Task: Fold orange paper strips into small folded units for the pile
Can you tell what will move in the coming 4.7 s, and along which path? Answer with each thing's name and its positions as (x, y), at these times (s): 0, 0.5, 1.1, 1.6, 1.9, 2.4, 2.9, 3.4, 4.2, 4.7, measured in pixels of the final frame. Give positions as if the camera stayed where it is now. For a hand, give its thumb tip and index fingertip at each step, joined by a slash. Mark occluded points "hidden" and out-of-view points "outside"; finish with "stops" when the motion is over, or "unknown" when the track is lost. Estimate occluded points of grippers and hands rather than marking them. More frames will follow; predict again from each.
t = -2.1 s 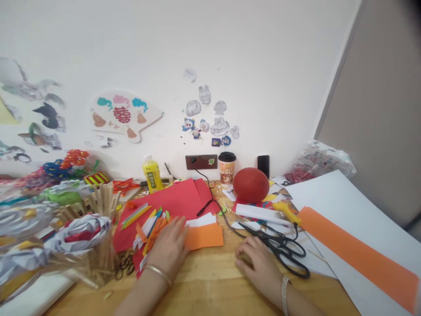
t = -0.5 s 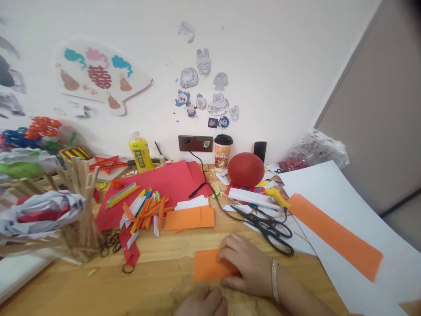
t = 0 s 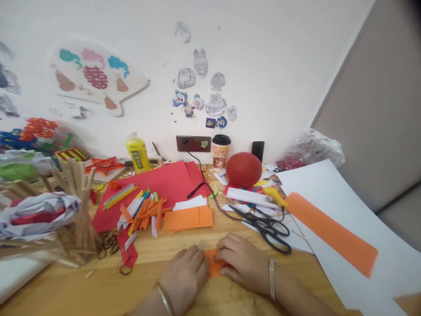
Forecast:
small orange paper strip: (213, 262) (213, 260) (210, 258) (212, 253) stops
left hand: (207, 265)/(206, 267) (216, 270)/(208, 265) (215, 292)/(221, 285) unknown
right hand: (218, 275)/(215, 265) (217, 270)/(219, 266) (222, 257)/(218, 262) (222, 252)/(222, 257) (223, 251)/(222, 256) (222, 250)/(221, 254) (221, 249)/(220, 254) (222, 249)/(220, 254) (225, 255)/(225, 246) (230, 255)/(230, 243)

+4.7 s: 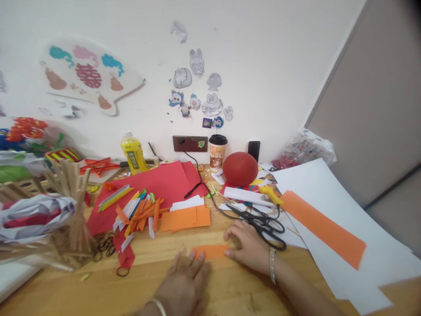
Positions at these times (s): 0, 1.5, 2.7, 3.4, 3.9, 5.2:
small orange paper strip: (212, 252) (209, 255) (210, 250) (211, 247) (211, 251) (216, 265)
left hand: (196, 293)/(208, 267) (209, 268)/(204, 282) (208, 263)/(206, 267) (210, 262)/(207, 263) (209, 263)/(208, 263) (200, 277)/(214, 280)
right hand: (228, 253)/(227, 242) (219, 268)/(220, 276) (215, 262)/(219, 262) (213, 266)/(219, 259) (222, 258)/(218, 254) (229, 238)/(227, 231)

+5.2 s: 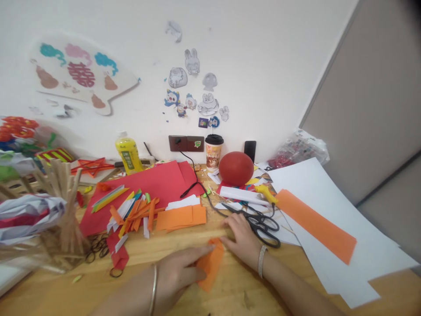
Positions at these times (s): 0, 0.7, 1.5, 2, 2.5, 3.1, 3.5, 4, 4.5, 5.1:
small orange paper strip: (210, 264) (211, 261) (208, 259) (208, 260) (207, 257) (207, 254) (210, 254) (209, 256) (210, 252) (203, 240)
left hand: (194, 276)/(208, 279) (207, 273)/(212, 271) (200, 267)/(203, 274) (206, 278)/(205, 278) (205, 266)/(202, 269) (204, 263)/(200, 266) (204, 264)/(201, 266) (204, 264)/(202, 265) (201, 257)/(198, 261) (196, 252)/(195, 258)
right hand: (225, 237)/(223, 230) (224, 262)/(215, 263) (213, 271)/(214, 272) (214, 282)/(215, 277) (212, 271)/(216, 270) (214, 272)/(213, 264) (209, 277)/(209, 261) (214, 267)/(208, 261) (207, 273)/(209, 254) (221, 240)/(216, 242)

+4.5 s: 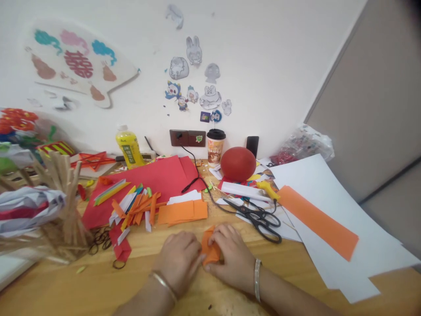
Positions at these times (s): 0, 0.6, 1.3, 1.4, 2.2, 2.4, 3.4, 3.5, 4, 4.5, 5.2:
small orange paper strip: (210, 246) (204, 235) (208, 240) (208, 239) (207, 236) (207, 236) (206, 236) (207, 235) (203, 263) (206, 244) (204, 240)
left hand: (202, 251)/(199, 254) (197, 246)/(196, 251) (195, 245)/(201, 250) (196, 243)/(200, 249) (196, 240)/(196, 250) (196, 239)/(194, 247) (184, 254)/(195, 246) (183, 256)/(196, 246) (202, 286)/(204, 243) (195, 246)/(201, 238) (193, 238)/(194, 242)
right hand: (208, 266)/(210, 248) (222, 234)/(217, 236) (219, 243)/(216, 244) (218, 243)/(217, 243) (216, 242)/(220, 243) (217, 238)/(220, 241) (218, 237)/(221, 235) (220, 240)/(216, 230) (205, 306)/(200, 281) (219, 250)/(213, 246) (215, 241)/(216, 244)

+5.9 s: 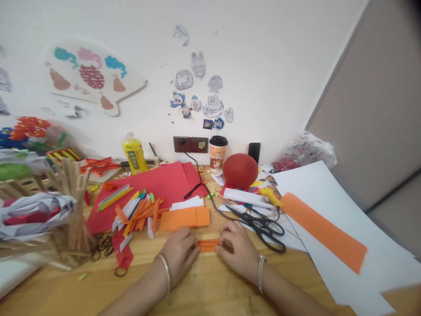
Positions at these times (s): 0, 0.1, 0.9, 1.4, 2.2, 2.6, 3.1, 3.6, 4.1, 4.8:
left hand: (195, 245)/(194, 253) (196, 244)/(194, 251) (186, 257)/(197, 254) (201, 254)/(205, 252) (196, 242)/(198, 251) (197, 244)/(193, 250) (204, 256)/(217, 244) (183, 299)/(194, 255) (194, 253)/(191, 257) (192, 255)/(183, 265)
right hand: (220, 248)/(222, 250) (219, 246)/(222, 250) (223, 245)/(224, 244) (215, 251)/(218, 249) (215, 243)/(217, 247) (215, 242)/(216, 245) (219, 236)/(223, 238) (222, 237)/(225, 236) (220, 240)/(221, 238) (216, 241)/(221, 247)

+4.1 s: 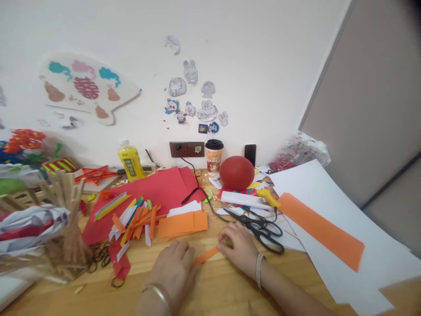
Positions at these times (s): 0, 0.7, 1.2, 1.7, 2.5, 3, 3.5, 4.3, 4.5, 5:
small orange paper strip: (207, 255) (204, 255) (173, 234) (146, 216) stops
small orange paper strip: (178, 225) (178, 225) (178, 225) (178, 225) (188, 225) (208, 263) (206, 266) (210, 264) (210, 264) (214, 265)
left hand: (193, 259)/(191, 263) (191, 261)/(183, 272) unknown
right hand: (220, 244)/(221, 243) (215, 246)/(220, 251) (228, 229)/(226, 239) (223, 236)/(223, 246) (220, 245)/(217, 240) (216, 268)/(220, 274) (214, 264)/(215, 270) (219, 254)/(216, 260) (219, 254)/(217, 260) (221, 267)/(221, 250)

